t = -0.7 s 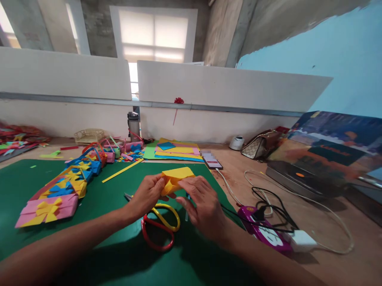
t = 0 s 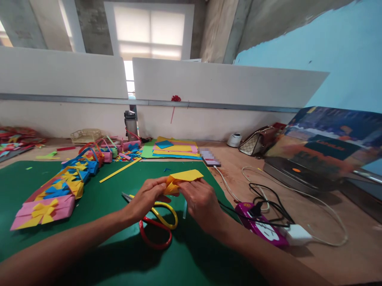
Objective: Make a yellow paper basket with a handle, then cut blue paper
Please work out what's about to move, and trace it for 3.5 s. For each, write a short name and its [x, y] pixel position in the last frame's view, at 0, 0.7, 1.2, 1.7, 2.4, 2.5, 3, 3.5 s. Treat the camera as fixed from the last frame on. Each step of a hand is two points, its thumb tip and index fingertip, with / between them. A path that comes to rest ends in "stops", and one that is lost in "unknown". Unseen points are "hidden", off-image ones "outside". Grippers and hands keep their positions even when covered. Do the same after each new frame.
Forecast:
yellow folded paper basket: [181, 180] [179, 188] [179, 221] [181, 216] [161, 194] [162, 196] [169, 216] [163, 216]
left hand: [169, 183]/[178, 180] [171, 186]/[175, 181] [158, 190]/[160, 187] [172, 199]/[168, 207] [148, 184]/[151, 185] [149, 184]/[151, 186] [165, 194]/[162, 193] [168, 197]/[166, 202]
right hand: [182, 188]/[173, 187] [178, 194]/[169, 187] [179, 189]/[169, 186] [186, 181]/[178, 176] [179, 181]/[175, 177] [177, 184]/[173, 182] [176, 188]/[177, 199] [175, 191]/[172, 196]

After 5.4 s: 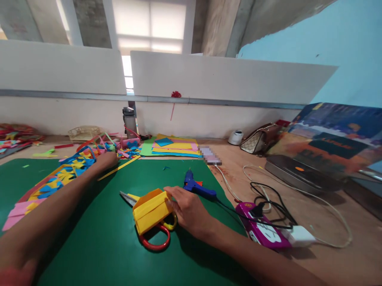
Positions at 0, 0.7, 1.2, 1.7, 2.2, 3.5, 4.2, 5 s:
yellow folded paper basket: [152, 211] [153, 211] [153, 211] [153, 211] [154, 214] [158, 186] stops
long yellow paper strip: hidden [144, 159] [160, 177] [157, 184] stops
right hand: [169, 200]/[161, 191] [182, 185]/[175, 176] [202, 188]/[201, 186] [210, 193]/[204, 192] [207, 190]/[196, 180] unknown

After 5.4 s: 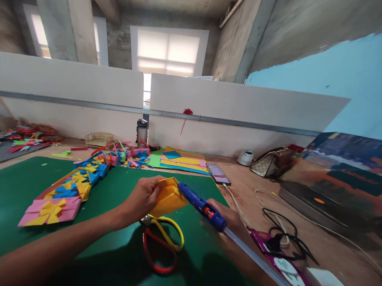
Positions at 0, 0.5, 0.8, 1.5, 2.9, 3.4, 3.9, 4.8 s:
yellow folded paper basket: [167, 198] [168, 199] [167, 198] [167, 199] [161, 190] [150, 213] [143, 217] [154, 196]
blue hot glue gun: [204, 208] [203, 208] [201, 209] [201, 208] [214, 193] [215, 205] [213, 214] [206, 195]
left hand: [167, 181]/[170, 190] [168, 182]/[170, 192] [168, 182]/[172, 191] [167, 182]/[171, 192] [160, 183]/[166, 181] [166, 195]/[165, 199] [165, 198]/[162, 203] [162, 179]/[160, 183]
right hand: [200, 216]/[202, 215] [201, 216]/[203, 218] [199, 217]/[201, 217] [199, 216]/[202, 217] [206, 208]/[204, 206] [207, 215]/[206, 209] [204, 223]/[215, 225] [210, 202]/[208, 184]

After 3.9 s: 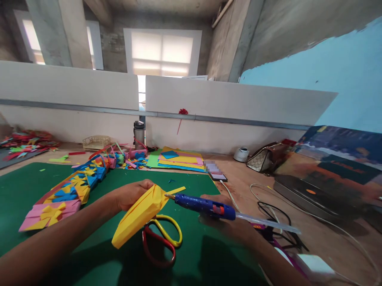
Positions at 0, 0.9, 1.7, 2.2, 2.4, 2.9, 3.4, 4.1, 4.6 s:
yellow folded paper basket: [141, 214] [151, 195] [157, 204] [151, 187] [150, 187] [151, 187] [166, 220] [179, 240] [178, 238]
long yellow paper strip: [172, 192] [172, 192] [172, 192] [172, 192] [164, 194] [165, 198] [161, 171] [157, 205] [150, 202]
blue hot glue gun: [207, 207] [202, 192] [199, 207] [205, 211] stops
left hand: [161, 196]/[159, 200] [158, 178]/[157, 182] [158, 187]/[158, 189] [150, 174]/[151, 171] [148, 174]/[151, 171] [150, 174]/[153, 169] [168, 194]/[173, 199] [169, 222]/[186, 216] [170, 216]/[186, 214]
right hand: [198, 217]/[209, 218] [205, 197]/[203, 180] [217, 214]/[204, 199] [184, 188]/[180, 186] [180, 193]/[174, 188] [181, 197]/[176, 194] [180, 194]/[181, 197] [190, 210]/[192, 216] [190, 205]/[187, 203]

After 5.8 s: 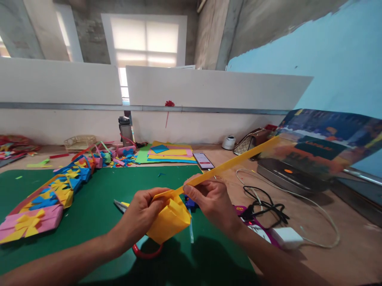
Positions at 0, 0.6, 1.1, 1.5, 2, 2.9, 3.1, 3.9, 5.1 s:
yellow folded paper basket: [169, 219] [170, 230] [173, 231] [174, 231] [172, 232] [172, 231] [174, 230] [177, 220] [173, 224]
long yellow paper strip: [221, 168] [235, 168] [237, 167] [242, 168] [259, 184] [233, 170] [227, 170] [252, 190] [248, 206]
left hand: [173, 198]/[178, 193] [178, 198]/[181, 205] [179, 203]/[182, 211] [177, 207]/[182, 209] [176, 207]/[180, 209] [175, 206]/[175, 216] [174, 206]/[176, 216] [171, 201]/[178, 205] [170, 201]/[174, 208]
right hand: [182, 184]/[182, 191] [186, 187]/[186, 193] [185, 192]/[184, 199] [186, 195]/[188, 203] [186, 194]/[188, 208] [180, 198]/[180, 206] [179, 202]/[178, 206] [177, 201]/[177, 203] [172, 207]/[174, 210]

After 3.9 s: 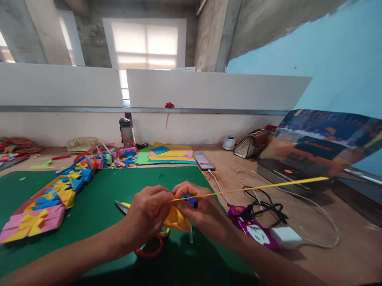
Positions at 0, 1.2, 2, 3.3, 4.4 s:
yellow folded paper basket: [175, 218] [172, 223] [170, 219] [170, 220] [175, 228]
long yellow paper strip: [248, 189] [245, 205] [219, 166] [211, 165] [199, 164]
left hand: [170, 200]/[177, 205] [169, 201]/[173, 207] [166, 198]/[170, 202] [165, 203]/[174, 205] [172, 205]/[176, 213]
right hand: [176, 201]/[176, 203] [171, 206]/[173, 209] [178, 196]/[177, 183] [176, 194]/[177, 200] [176, 194]/[179, 197]

